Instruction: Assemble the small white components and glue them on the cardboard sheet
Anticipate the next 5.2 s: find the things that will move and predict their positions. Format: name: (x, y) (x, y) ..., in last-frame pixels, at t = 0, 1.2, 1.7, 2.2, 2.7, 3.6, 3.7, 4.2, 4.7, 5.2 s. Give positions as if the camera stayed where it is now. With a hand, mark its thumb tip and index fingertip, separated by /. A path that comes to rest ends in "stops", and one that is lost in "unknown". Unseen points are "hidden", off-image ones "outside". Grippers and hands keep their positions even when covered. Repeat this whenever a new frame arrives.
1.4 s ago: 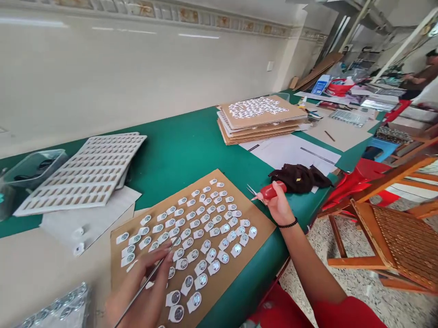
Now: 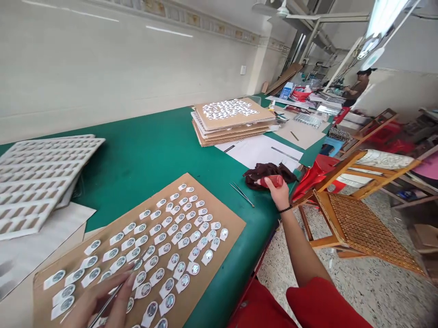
red squeeze glue bottle: (272, 181) (284, 193) (214, 186) (202, 203) (192, 216) (190, 224) stops
silver metal tweezers: hidden outside (159, 283) (179, 284) (187, 285) stops
right hand: (275, 176)/(274, 175) (286, 187)/(283, 188) (215, 185)/(209, 193) (199, 201)/(195, 210) (181, 222)/(189, 223) (180, 233)/(188, 232) (180, 233)/(188, 231) (179, 232)/(187, 231) (180, 232)/(187, 229) (181, 235)/(187, 229)

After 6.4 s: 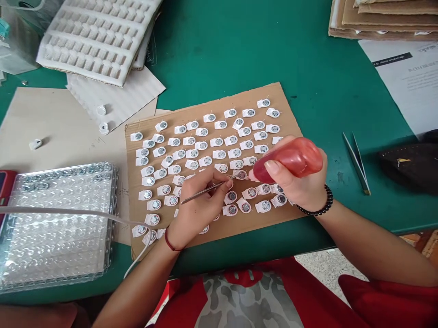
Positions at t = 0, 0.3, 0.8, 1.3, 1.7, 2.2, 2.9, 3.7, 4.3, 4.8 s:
red squeeze glue bottle: (287, 160) (277, 164) (272, 166) (272, 165) (272, 165) (273, 166) (275, 162) (278, 160) stops
right hand: (259, 162)/(268, 167) (251, 167)/(261, 167) (247, 170)/(256, 169) (249, 169)/(257, 167) (248, 169)/(257, 168) (245, 172)/(260, 168) (250, 164)/(262, 164) (251, 163)/(264, 161) stops

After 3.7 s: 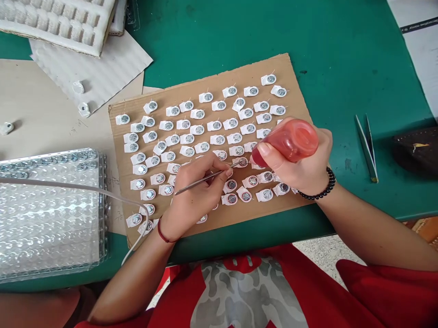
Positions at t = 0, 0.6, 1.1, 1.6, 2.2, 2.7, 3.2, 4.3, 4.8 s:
red squeeze glue bottle: (285, 143) (286, 142) (286, 141) (286, 139) (333, 106) (398, 63) hidden (279, 113) (272, 119)
silver metal tweezers: (206, 179) (206, 178) (205, 179) (206, 179) (208, 178) (179, 172) (225, 195) (223, 190) (229, 190)
left hand: (228, 172)/(226, 173) (228, 171)/(226, 173) (229, 171)/(226, 173) (228, 172)/(226, 174) (229, 171)/(226, 171) (212, 157)/(209, 156) (230, 178)/(240, 173) (228, 174)/(237, 170) (232, 174)/(238, 173)
right hand: (254, 147)/(269, 145) (254, 147)/(268, 145) (253, 149)/(268, 145) (257, 142)/(267, 140) (314, 99)/(306, 119) unknown

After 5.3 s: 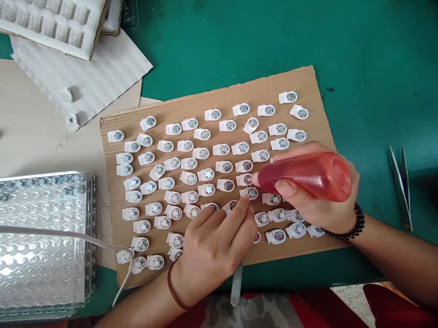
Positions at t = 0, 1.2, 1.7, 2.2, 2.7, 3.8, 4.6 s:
red squeeze glue bottle: (305, 176) (308, 175) (313, 181) (314, 180) (315, 188) (315, 191) (318, 184)
silver metal tweezers: (242, 244) (239, 243) (239, 244) (239, 244) (215, 221) stops
left hand: (247, 220)/(252, 216) (243, 218)/(251, 216) (245, 218)/(252, 216) (245, 217)/(252, 216) (234, 204)/(243, 205) stops
right hand: (269, 184)/(281, 175) (266, 186)/(280, 169) (269, 183)/(286, 179) (273, 184)/(287, 179) (277, 193)/(288, 187) (271, 195)/(285, 187) (271, 190)/(286, 180)

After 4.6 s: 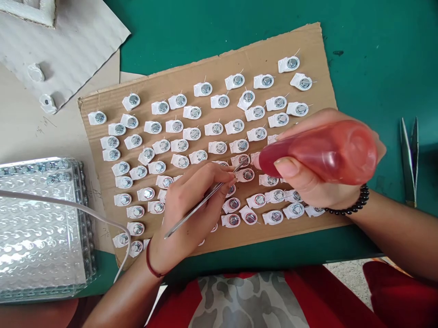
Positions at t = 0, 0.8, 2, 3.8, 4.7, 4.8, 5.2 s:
right hand: (264, 164)/(281, 152) (268, 157)/(283, 153) (272, 153)/(280, 149) unknown

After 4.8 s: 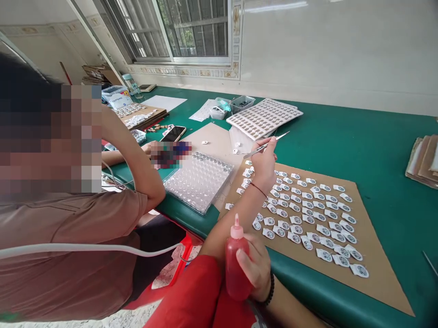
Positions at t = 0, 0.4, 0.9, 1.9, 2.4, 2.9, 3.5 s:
red squeeze glue bottle: (237, 264) (247, 259) (262, 228) (242, 245) (251, 230) (254, 229) outside
silver metal tweezers: (268, 143) (279, 144) (282, 140) (266, 146) (268, 149) (269, 151) (255, 174)
left hand: (277, 135)/(273, 141) (288, 136)/(284, 141) (290, 132)/(286, 138) (275, 137)/(273, 142) (271, 140)/(271, 140) (267, 142)/(264, 142) (277, 175)/(268, 173)
right hand: (240, 246)/(248, 244) (247, 247)/(256, 243) (255, 229)/(258, 220) (243, 243)/(249, 229) (247, 232)/(253, 217) (249, 234)/(254, 215) outside

